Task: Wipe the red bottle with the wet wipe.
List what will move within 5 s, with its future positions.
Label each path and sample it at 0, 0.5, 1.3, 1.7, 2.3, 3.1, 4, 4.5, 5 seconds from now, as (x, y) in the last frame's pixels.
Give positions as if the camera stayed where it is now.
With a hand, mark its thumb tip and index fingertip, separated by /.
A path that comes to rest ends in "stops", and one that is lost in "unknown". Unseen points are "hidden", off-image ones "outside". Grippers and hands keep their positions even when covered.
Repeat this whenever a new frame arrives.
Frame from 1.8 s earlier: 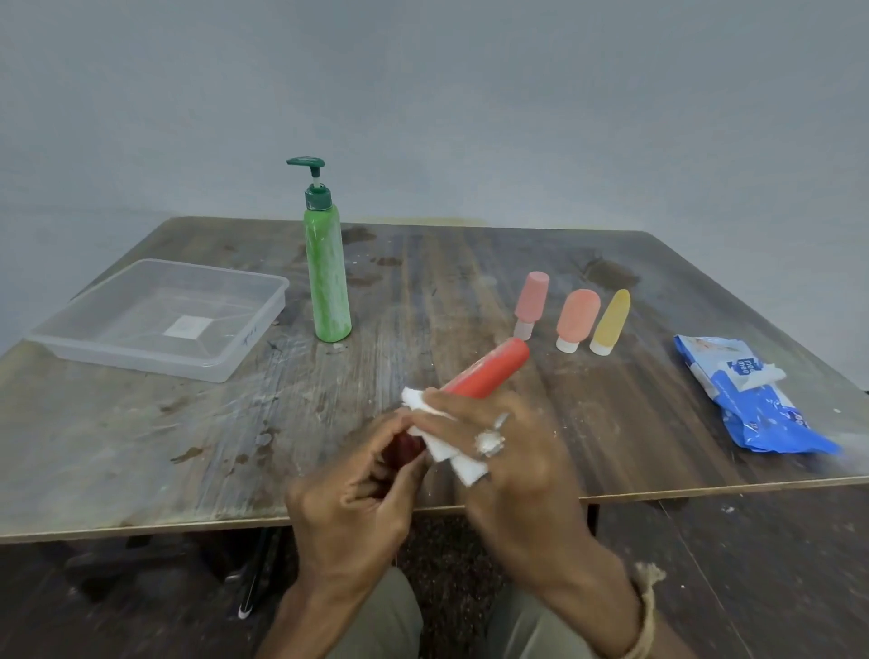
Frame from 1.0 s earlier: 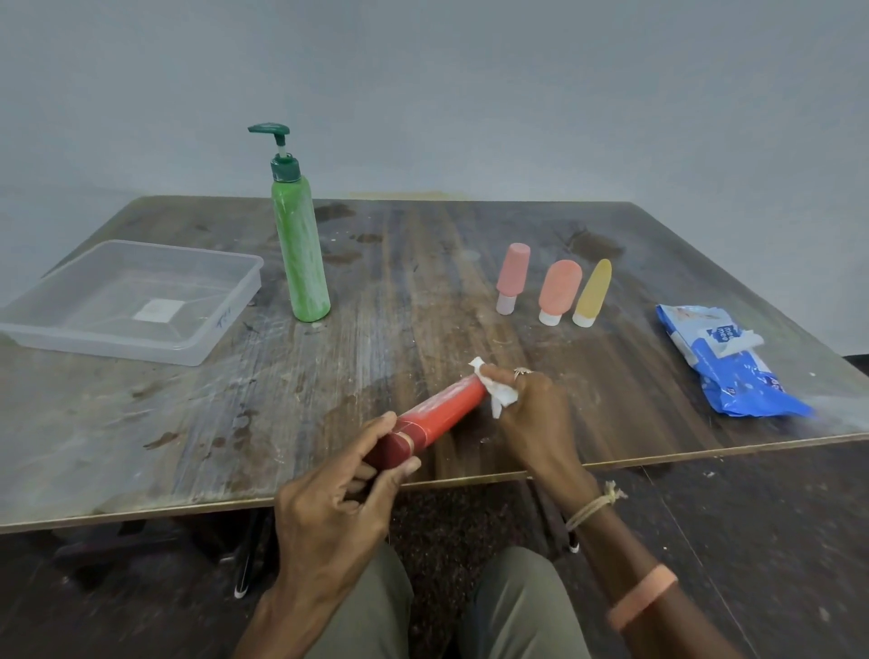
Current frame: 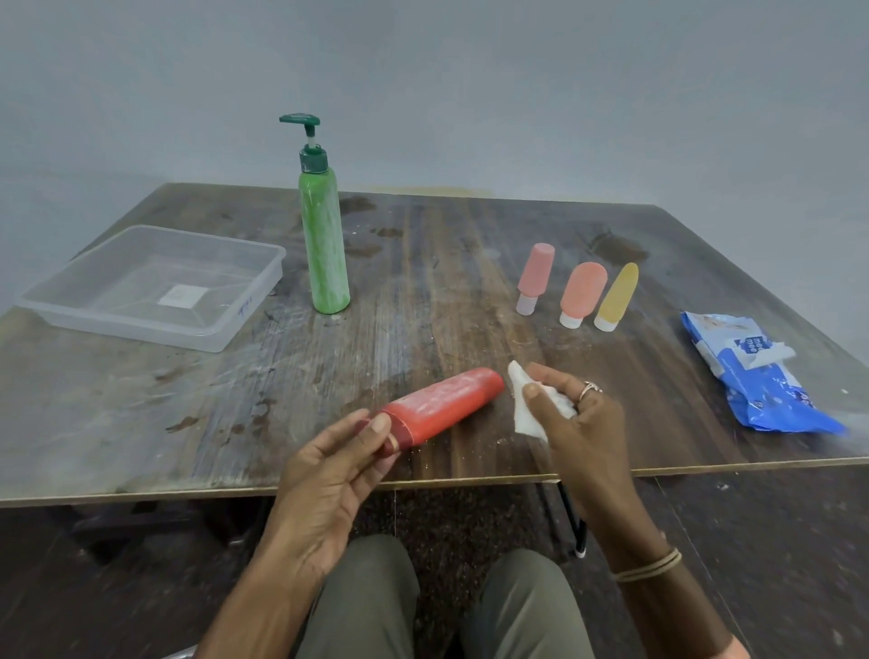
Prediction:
red bottle with dark red cap: (434, 409) (445, 405) (432, 406) (436, 395) (427, 407) (438, 409) (432, 424) (425, 426) (425, 432)
white wet wipe: (535, 404) (418, 432) (512, 436) (421, 418) (523, 425) (435, 431) (498, 396) (491, 404) (474, 379)
left hand: (395, 433)/(374, 409) (408, 441)/(391, 408) (404, 440)/(380, 409) (411, 436)/(396, 408) (389, 419)/(377, 407) (415, 444)/(398, 421) (406, 456)/(392, 432) (396, 459)/(384, 432) (392, 468)/(381, 428)
right hand: (527, 386)/(527, 367) (440, 454)/(425, 425) (496, 439)/(487, 410) (440, 436)/(417, 407) (505, 417)/(502, 387) (468, 451)/(441, 415) (507, 418)/(484, 384) (502, 423)/(481, 396) (506, 386)/(466, 366)

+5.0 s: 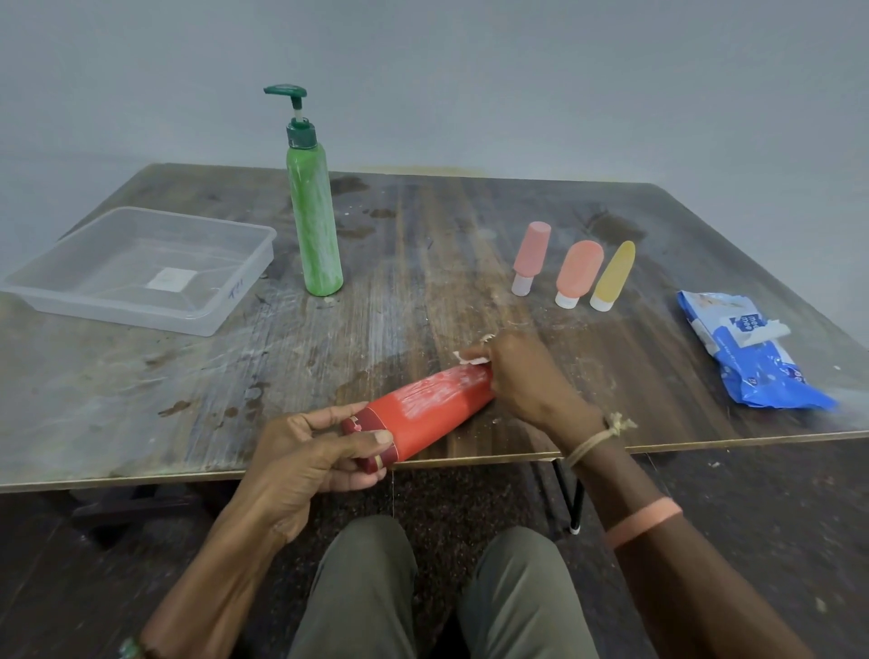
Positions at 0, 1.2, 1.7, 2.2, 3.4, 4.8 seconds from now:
white wet wipe: (471, 359) (516, 370) (488, 381) (492, 387) (496, 404) (415, 423)
left hand: (389, 446)/(377, 407) (406, 451)/(385, 398) (413, 460)/(393, 397) (395, 443)/(375, 394) (389, 432)/(371, 401) (387, 445)/(378, 406)
right hand: (503, 365)/(463, 345) (524, 364)/(508, 338) (494, 379)/(474, 354) (510, 399)/(478, 371) (506, 423)/(490, 390) (446, 443)/(413, 419)

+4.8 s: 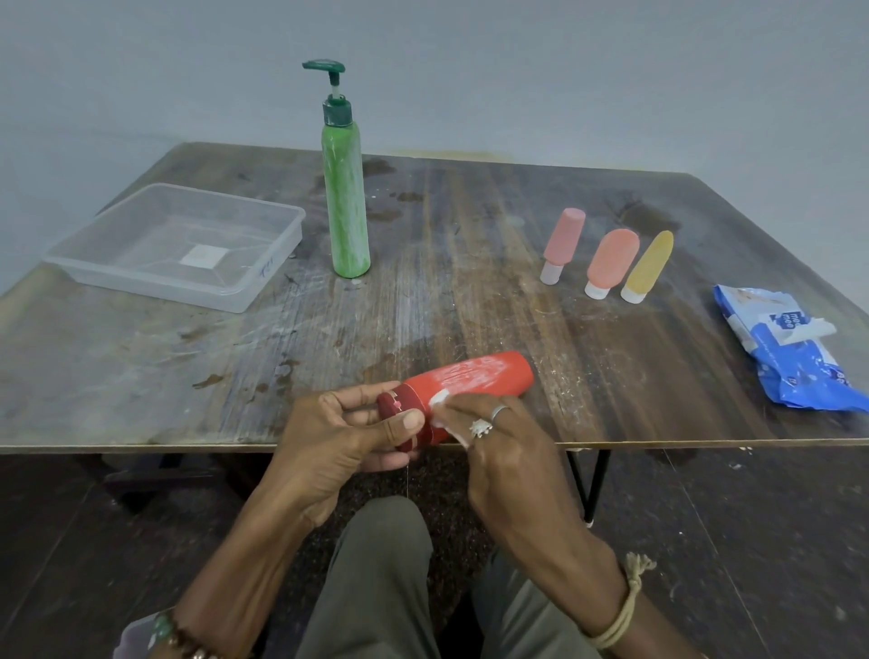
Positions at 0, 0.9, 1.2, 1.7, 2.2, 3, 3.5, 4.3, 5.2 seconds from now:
red bottle with dark red cap: (456, 386) (447, 393) (443, 392) (441, 395) (440, 395) (445, 383) (454, 374) (430, 389) (436, 398)
white wet wipe: (443, 406) (492, 402) (462, 397) (492, 377) (505, 356) (428, 404) (418, 377) (428, 375) (466, 379)
left hand: (416, 426)/(405, 388) (418, 422)/(400, 385) (413, 422)/(396, 392) (414, 424)/(395, 390) (419, 429)/(396, 386) (419, 437)/(398, 390) (422, 431)/(401, 385) (421, 439)/(396, 390) (412, 431)/(388, 396)
right hand: (473, 428)/(441, 402) (515, 414)/(489, 390) (486, 431)/(463, 394) (505, 408)/(479, 378) (523, 377)/(496, 341) (459, 420)/(429, 385) (444, 416)/(428, 379) (445, 426)/(433, 377) (488, 419)/(465, 377)

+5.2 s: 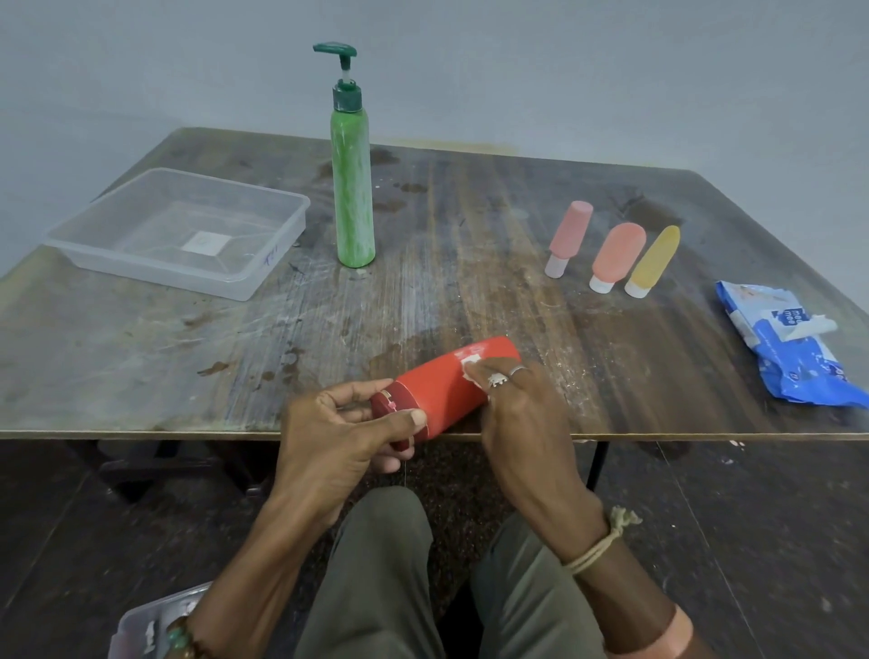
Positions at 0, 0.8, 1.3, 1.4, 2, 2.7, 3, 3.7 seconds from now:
white wet wipe: (474, 370) (437, 371) (440, 387) (512, 361) (546, 368) (560, 344) (565, 337) (552, 361)
left hand: (422, 420)/(397, 386) (425, 424)/(401, 378) (423, 421)/(400, 379) (411, 421)/(388, 385) (372, 424)/(380, 388) (376, 423)/(394, 403) (388, 446)/(407, 421) (397, 430)/(398, 405)
right hand: (496, 409)/(473, 367) (469, 407)/(432, 367) (473, 400)/(441, 372) (530, 366)/(510, 343) (543, 337)/(530, 307) (532, 357)/(539, 315) (544, 342)/(555, 308) (552, 339)/(553, 310)

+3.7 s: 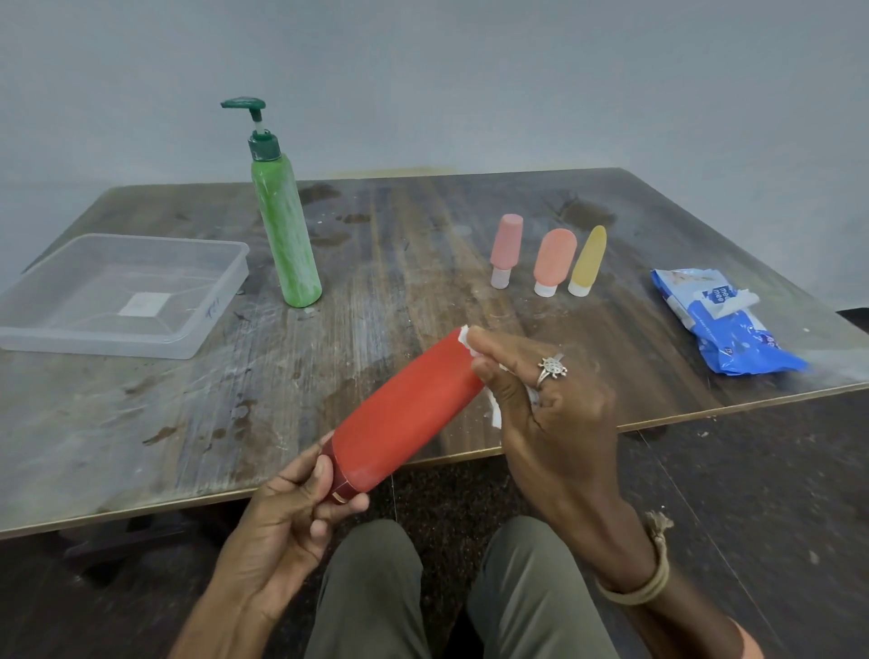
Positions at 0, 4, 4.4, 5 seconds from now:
red bottle with dark red cap: (405, 413) hidden hidden (429, 426)
white wet wipe: (486, 380) (394, 413) (384, 391) (505, 419)
right hand: (483, 358)/(480, 331) (447, 417)/(425, 435) (429, 420)/(441, 438) (502, 378)/(508, 397)

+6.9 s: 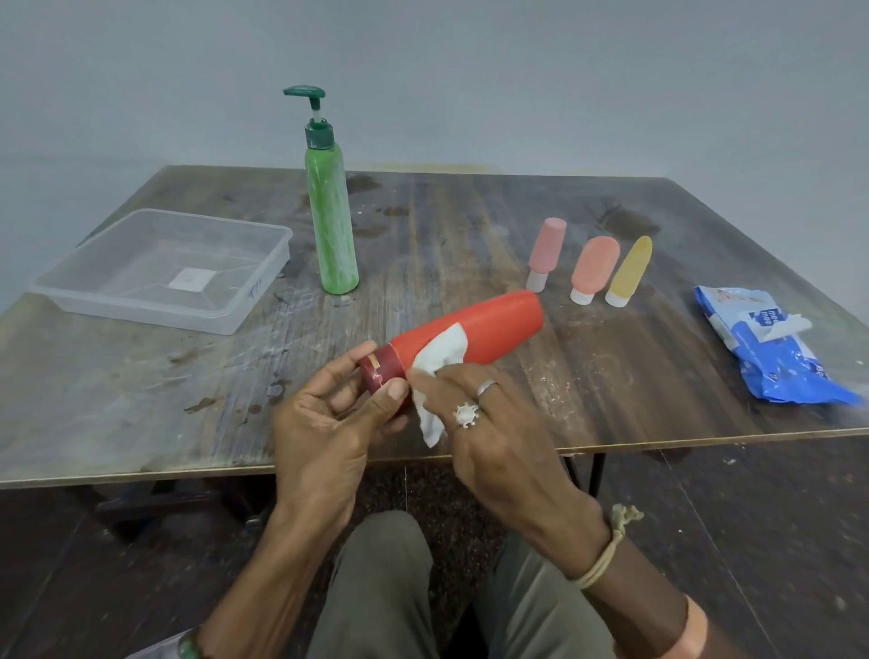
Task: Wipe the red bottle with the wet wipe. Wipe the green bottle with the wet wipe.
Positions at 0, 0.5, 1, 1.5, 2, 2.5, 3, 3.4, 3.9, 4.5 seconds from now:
red bottle with dark red cap: (459, 337) (446, 334) (429, 331) (565, 282) (670, 278) (673, 283) (680, 273) stops
white wet wipe: (437, 370) (406, 344) (552, 357) (614, 298) (722, 285) (721, 301) (738, 302) (553, 269) (407, 189) (295, 99)
left hand: (405, 392)/(373, 342) (442, 381)/(387, 300) (425, 325)/(359, 255) (579, 251)/(569, 189) (702, 238)/(709, 202) (723, 230)/(716, 217) (684, 236)/(679, 205) (486, 249)/(470, 229) (300, 123)/(268, 121) (314, 123)/(304, 122)
right hand: (448, 389)/(430, 359) (423, 362)/(397, 324) (572, 342)/(548, 351) (569, 281)/(588, 258) (690, 269)/(698, 268) (692, 277)/(706, 272) (751, 251)/(749, 266) (560, 254)/(549, 259) (422, 187)/(419, 179) (308, 105)/(293, 99)

